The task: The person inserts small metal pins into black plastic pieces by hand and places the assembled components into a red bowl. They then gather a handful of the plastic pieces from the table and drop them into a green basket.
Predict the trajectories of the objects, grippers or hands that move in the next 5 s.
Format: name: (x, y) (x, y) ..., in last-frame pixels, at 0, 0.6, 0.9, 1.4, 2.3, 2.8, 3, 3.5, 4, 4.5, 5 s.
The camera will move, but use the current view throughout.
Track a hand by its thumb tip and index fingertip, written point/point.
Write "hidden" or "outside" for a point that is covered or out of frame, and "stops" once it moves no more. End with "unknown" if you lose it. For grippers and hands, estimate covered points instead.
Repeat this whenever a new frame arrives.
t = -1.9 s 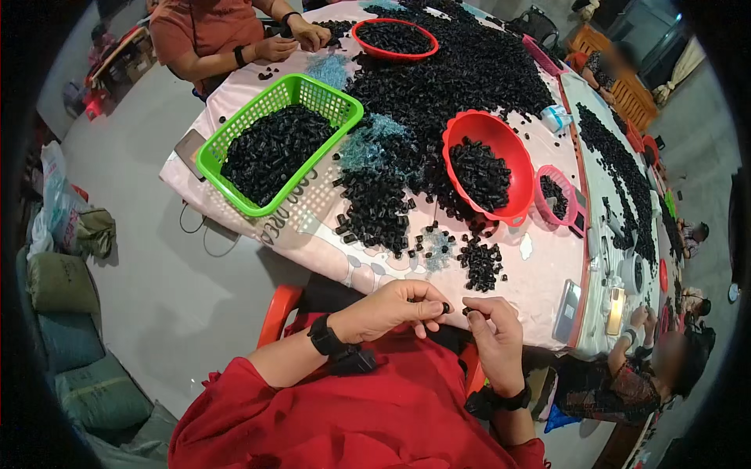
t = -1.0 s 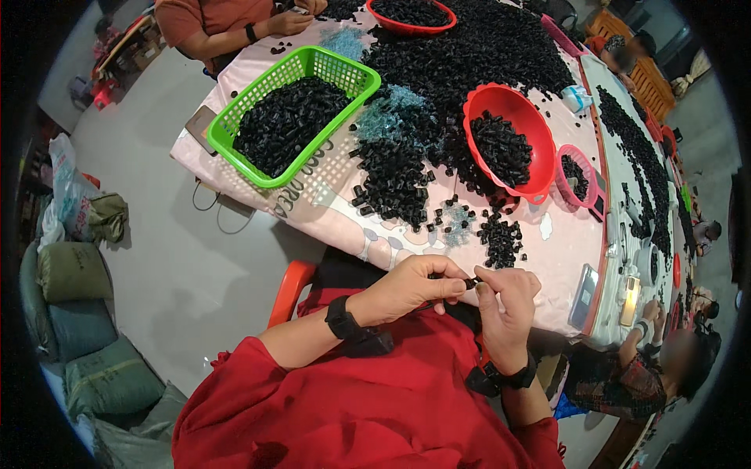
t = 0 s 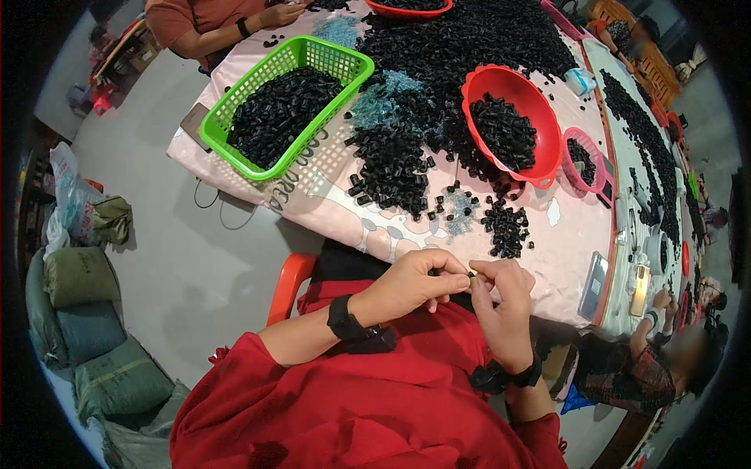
black plastic tube piece: (469, 277) (467, 276) (464, 277) (464, 276) (464, 274) (465, 277) (463, 284) (449, 240) (430, 217) (386, 214) hidden
small black plastic cap: (474, 273) (471, 274) (467, 276) (467, 275) (467, 273) (468, 275) (464, 265) (451, 240) hidden hidden hidden
left hand: (464, 279)/(466, 281) (463, 270)/(466, 278) (461, 270)/(462, 276) (463, 278)/(457, 291) (459, 266)/(455, 285) (464, 273)/(457, 290) (463, 278)/(456, 295) (440, 236)/(453, 243) (423, 208)/(440, 209) (399, 187)/(409, 197) (424, 208)/(421, 206)
right hand: (474, 285)/(474, 268) (461, 288)/(475, 265) (461, 288)/(473, 266) (459, 296)/(466, 287) (458, 286)/(471, 265) (461, 288)/(470, 278) (457, 294)/(467, 285) (484, 268)/(490, 247) (483, 268)/(485, 256) stops

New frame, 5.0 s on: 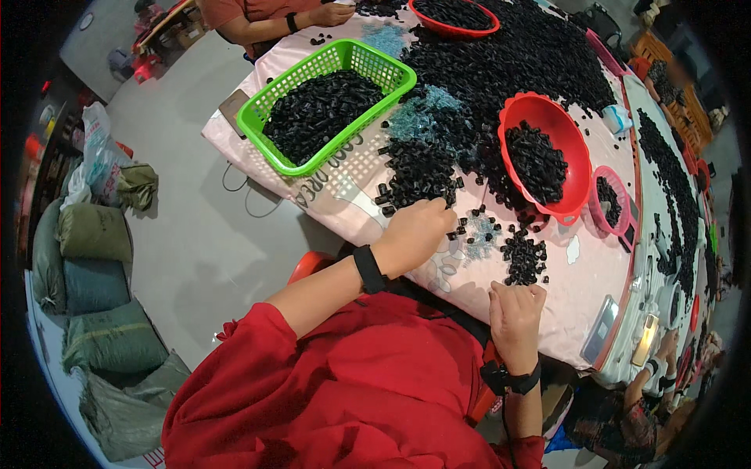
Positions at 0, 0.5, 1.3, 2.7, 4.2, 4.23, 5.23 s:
left hand: (446, 227)/(444, 225) (457, 224)/(446, 227) (459, 271)/(466, 277) (466, 289)/(474, 287) stops
right hand: (495, 295)/(495, 287) (493, 291)/(496, 279) (468, 282)/(467, 267) (484, 290)/(484, 280) (482, 293)/(482, 286) stops

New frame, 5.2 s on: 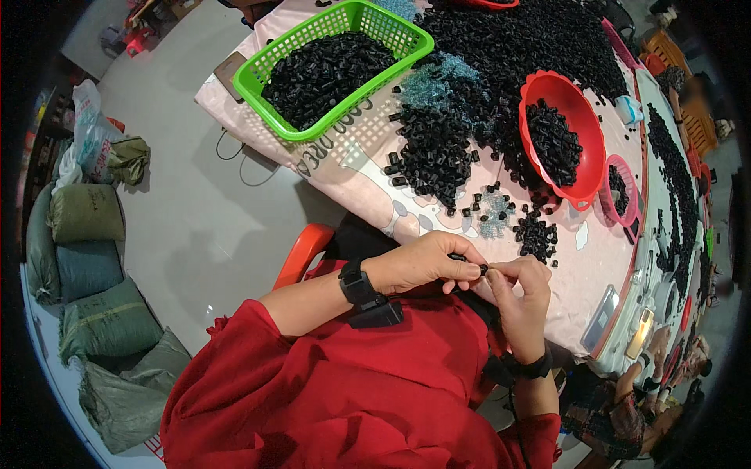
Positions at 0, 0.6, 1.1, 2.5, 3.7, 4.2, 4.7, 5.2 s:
black plastic tube piece: (458, 257) (458, 269) (457, 266) (455, 258) hidden hidden (444, 263) (443, 263)
black plastic tube piece: (482, 269) (482, 288) (482, 285) (483, 270) (482, 275) (481, 276) (465, 250) (468, 249)
small black plastic cap: hidden hidden hidden (490, 267) (484, 274) (484, 275) (471, 246) (470, 247)
left hand: (477, 271)/(482, 271) (475, 288)/(483, 290) (476, 287)/(483, 288) (478, 274)/(482, 270) (479, 272)/(472, 282) (479, 269)/(468, 283) (468, 239)/(481, 242) (467, 231)/(476, 253)
right hand: (491, 278)/(493, 270) (488, 232)/(486, 222) (483, 224)/(480, 214) (493, 275)/(494, 262) (472, 288)/(488, 275) (477, 287)/(489, 277) (549, 267)/(552, 260) (539, 255)/(546, 248)

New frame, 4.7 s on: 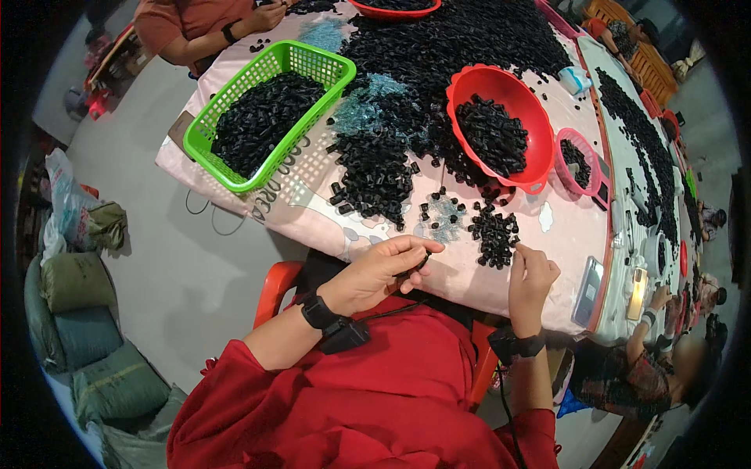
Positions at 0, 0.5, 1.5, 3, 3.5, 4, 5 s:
left hand: (420, 249)/(436, 249) (416, 242)/(433, 260) (485, 133)/(483, 134) (422, 256)/(416, 253) (423, 281)/(422, 282) stops
right hand: (516, 257)/(517, 249) (504, 247)/(509, 239) (514, 256)/(514, 245) (464, 265)/(457, 245) (423, 249)/(413, 218) (436, 242)/(424, 222) (442, 201)/(438, 193)

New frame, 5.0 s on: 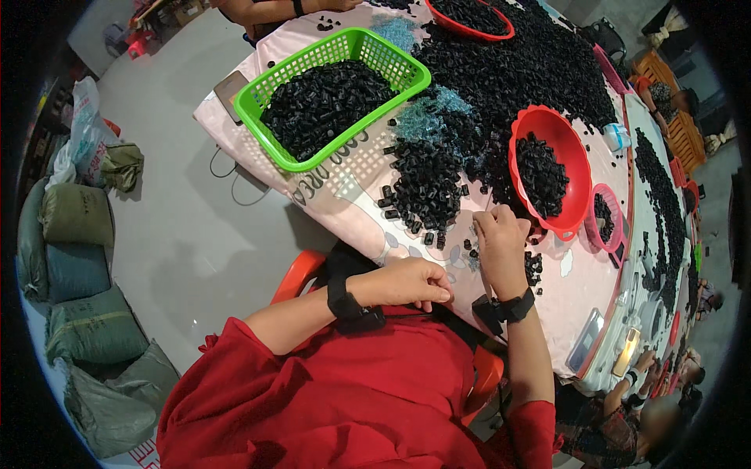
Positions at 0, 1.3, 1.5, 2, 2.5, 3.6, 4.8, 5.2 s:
left hand: (448, 296)/(447, 299) (445, 297)/(446, 299) (445, 296)/(445, 297) (445, 296)/(447, 299) (444, 296)/(445, 300) (445, 296)/(446, 300) (447, 295)/(450, 297) (451, 289)/(458, 287)
right hand: (481, 227)/(479, 219) (482, 219)/(490, 216) (494, 215)/(496, 212) (516, 236)/(514, 226) (503, 232)/(504, 224) (518, 242)/(514, 233) (497, 272)/(500, 269) (494, 278)/(497, 273)

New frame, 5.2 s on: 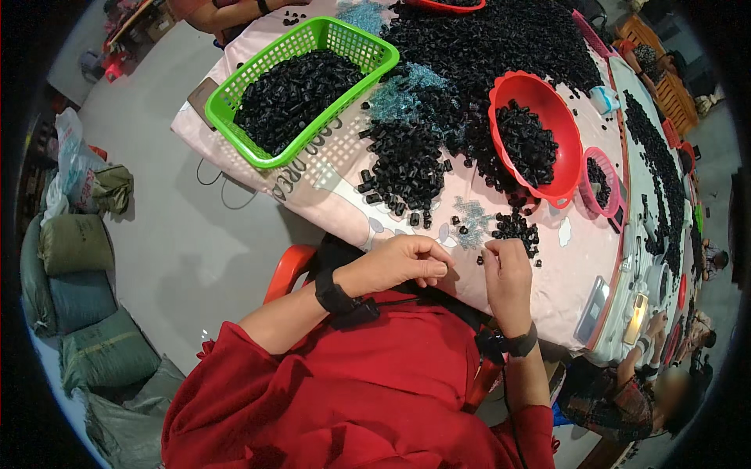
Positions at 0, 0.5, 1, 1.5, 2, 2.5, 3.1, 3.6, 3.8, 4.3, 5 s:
black plastic tube piece: hidden (447, 261) (448, 262) (458, 276) (459, 278) (458, 274) (458, 279) (460, 277) (461, 280) (462, 282) (463, 286)
small black plastic cap: (480, 260) (480, 260) (480, 260) (480, 260) (480, 260) (480, 260) (476, 269) (473, 276) (470, 277) (467, 279) (465, 285)
small shiny pin: hidden hidden (486, 233) (464, 278) (461, 278) hidden hidden hidden hidden hidden hidden
left hand: (444, 269)/(451, 267) (442, 265)/(451, 262) (444, 263)/(454, 262) (449, 276)/(460, 272) (451, 279)/(459, 276) (449, 276)/(458, 274) (449, 278)/(457, 278) (452, 279)/(460, 279) (452, 282)/(460, 280) stops
right hand: (489, 254)/(492, 248) (461, 243)/(460, 232) (492, 239)/(490, 228) (471, 280)/(470, 269) (467, 281)/(466, 266) (479, 282)/(484, 257) (483, 267)/(485, 254) (475, 282)/(476, 266) (470, 283)/(473, 266) (467, 289)/(470, 268) (452, 293)/(466, 269)

